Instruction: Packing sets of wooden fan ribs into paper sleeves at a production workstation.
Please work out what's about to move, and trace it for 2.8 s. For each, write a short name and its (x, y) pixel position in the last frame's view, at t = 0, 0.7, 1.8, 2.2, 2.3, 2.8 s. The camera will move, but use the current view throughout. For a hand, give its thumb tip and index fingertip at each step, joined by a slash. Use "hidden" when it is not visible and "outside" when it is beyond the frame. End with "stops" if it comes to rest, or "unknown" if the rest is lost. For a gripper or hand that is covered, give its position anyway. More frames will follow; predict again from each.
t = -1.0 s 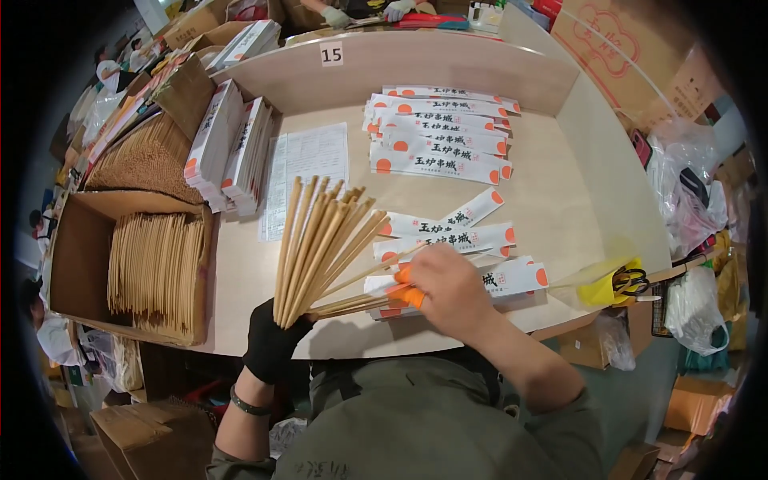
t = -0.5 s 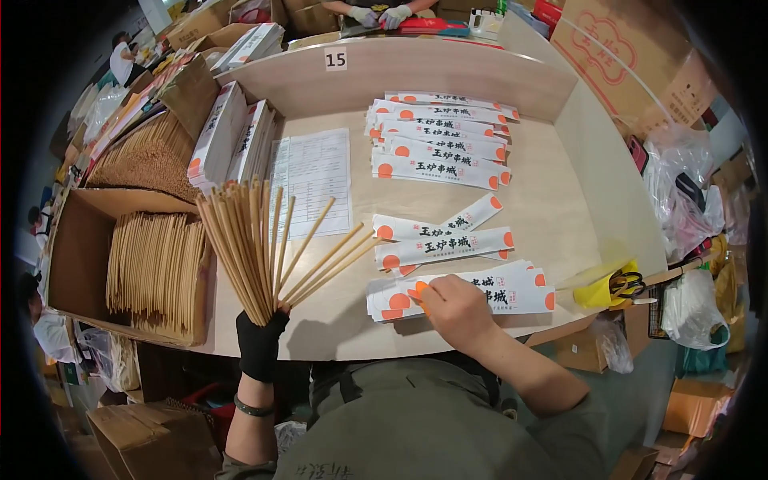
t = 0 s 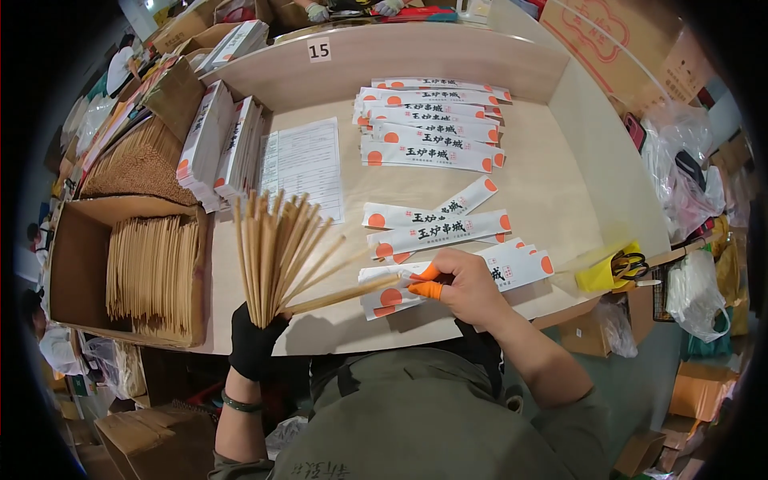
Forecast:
bundle of wooden sticks: (275, 252) (255, 215) (289, 274) (258, 199) (270, 206) (259, 233)
white printed paper sleeve: (462, 271) (450, 233) (450, 233) hidden hidden hidden
white printed paper sleeve: hidden (457, 278) (471, 270) (437, 229) stops
left hand: (287, 315)/(278, 307) (296, 271)/(298, 266) (281, 313)/(272, 302) (309, 264)/(312, 266) (304, 269)/(307, 269) (293, 280)/(298, 282)
right hand: (415, 290)/(422, 283) (420, 310)/(415, 298) (423, 292)/(427, 283) (400, 287)/(397, 268) (408, 310)/(402, 295) (410, 307)/(414, 298)

